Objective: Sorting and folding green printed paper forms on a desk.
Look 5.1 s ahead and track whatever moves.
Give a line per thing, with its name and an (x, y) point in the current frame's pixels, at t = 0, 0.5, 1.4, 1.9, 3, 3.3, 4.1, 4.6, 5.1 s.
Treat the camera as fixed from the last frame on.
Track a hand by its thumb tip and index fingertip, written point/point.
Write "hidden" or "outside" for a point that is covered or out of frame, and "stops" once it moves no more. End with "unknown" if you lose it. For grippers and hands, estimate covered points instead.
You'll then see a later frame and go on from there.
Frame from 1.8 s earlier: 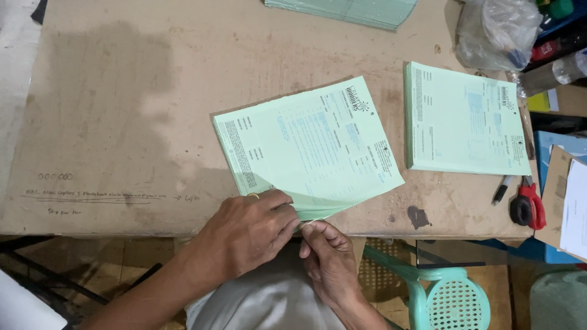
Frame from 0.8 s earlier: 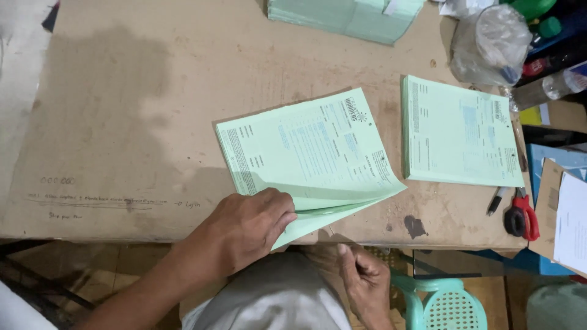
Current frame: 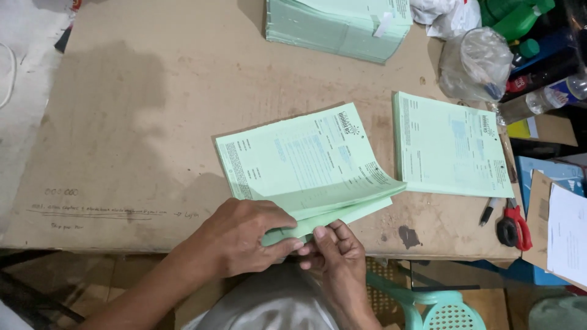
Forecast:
left hand: (298, 244)/(288, 236) (289, 230)/(281, 242) (276, 228)/(277, 235) (293, 241)/(289, 230) (268, 229)/(288, 228) (284, 240)/(292, 227) (285, 248)/(293, 225) (287, 255)/(293, 226) (287, 238)/(292, 225)
right hand: (317, 229)/(316, 235) (315, 234)/(313, 238) (322, 237)/(318, 241) (325, 240)/(318, 240) (321, 242)/(318, 238) (324, 244)/(324, 242) (324, 243)/(322, 242) (324, 242)/(323, 243) (336, 293)/(334, 310)

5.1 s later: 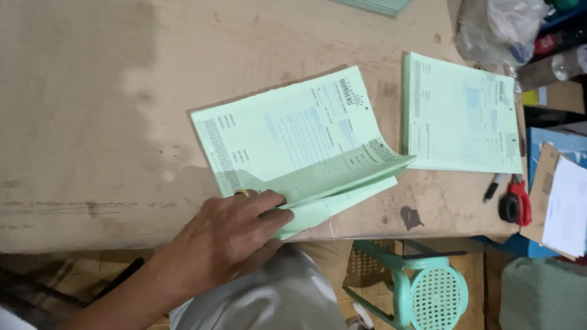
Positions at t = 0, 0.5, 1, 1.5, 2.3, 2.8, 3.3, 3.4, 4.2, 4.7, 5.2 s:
pad of green printed forms: (293, 148) (294, 154) (299, 161) (304, 164) (303, 166) (290, 169) (283, 167) (283, 166) (289, 169) (280, 168) (276, 171)
left hand: (280, 236)/(285, 222) (271, 226)/(288, 213) (276, 205)/(274, 203) (261, 189)/(260, 198) (257, 215)/(261, 191) (264, 199)/(265, 187) (268, 202)/(266, 187) (266, 202)/(266, 186) (257, 214)/(266, 189) (258, 214)/(252, 203) (257, 215)/(253, 204)
right hand: (337, 305)/(335, 320) (322, 225)/(324, 208) (336, 187)/(325, 180) (364, 154)/(358, 139) (385, 129)/(382, 120) (352, 154)/(347, 136) (292, 178)/(292, 175) (291, 177)/(292, 174) (353, 230)/(333, 239) (266, 207)/(261, 195) (282, 187)/(286, 191)

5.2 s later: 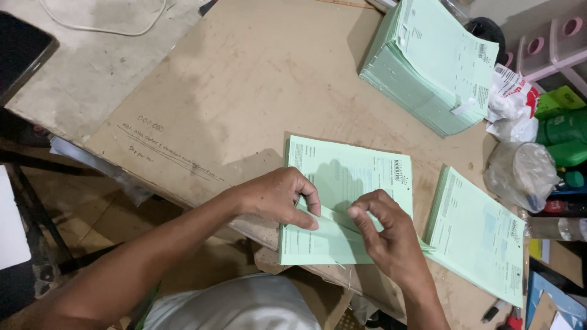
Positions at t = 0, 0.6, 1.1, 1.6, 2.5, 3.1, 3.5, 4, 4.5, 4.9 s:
pad of green printed forms: (347, 202) (349, 203) (350, 203) (348, 203) (358, 207) (358, 206) (349, 203) (342, 206) stops
left hand: (316, 229)/(314, 220) (317, 228)/(315, 221) (320, 227)/(318, 221) (323, 230)/(319, 225) (326, 225)/(324, 217) (305, 264)/(315, 261) (293, 261)/(310, 254) (285, 264)/(302, 236) (283, 262)/(293, 218) (347, 275)/(364, 244)
right hand: (350, 214)/(347, 220) (342, 218)/(340, 225) (338, 230)/(332, 222) (376, 210)/(373, 215) (370, 308)/(363, 313) (423, 280)/(422, 270) (425, 275)/(424, 259) (413, 279)/(409, 264) (406, 288)/(409, 272) (415, 288)/(414, 270)

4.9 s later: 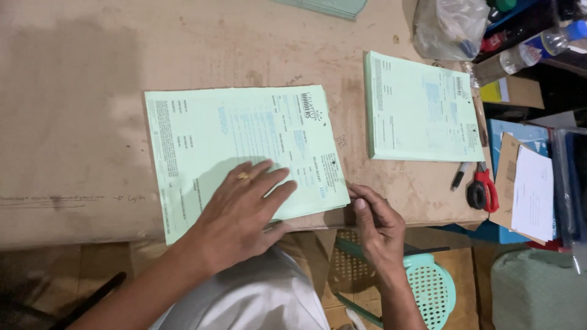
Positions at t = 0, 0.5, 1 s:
left hand: (285, 225)/(289, 186) (286, 221)/(283, 190) (303, 217)/(289, 186)
right hand: (358, 203)/(353, 185) (344, 212)/(350, 178) (334, 211)/(354, 177)

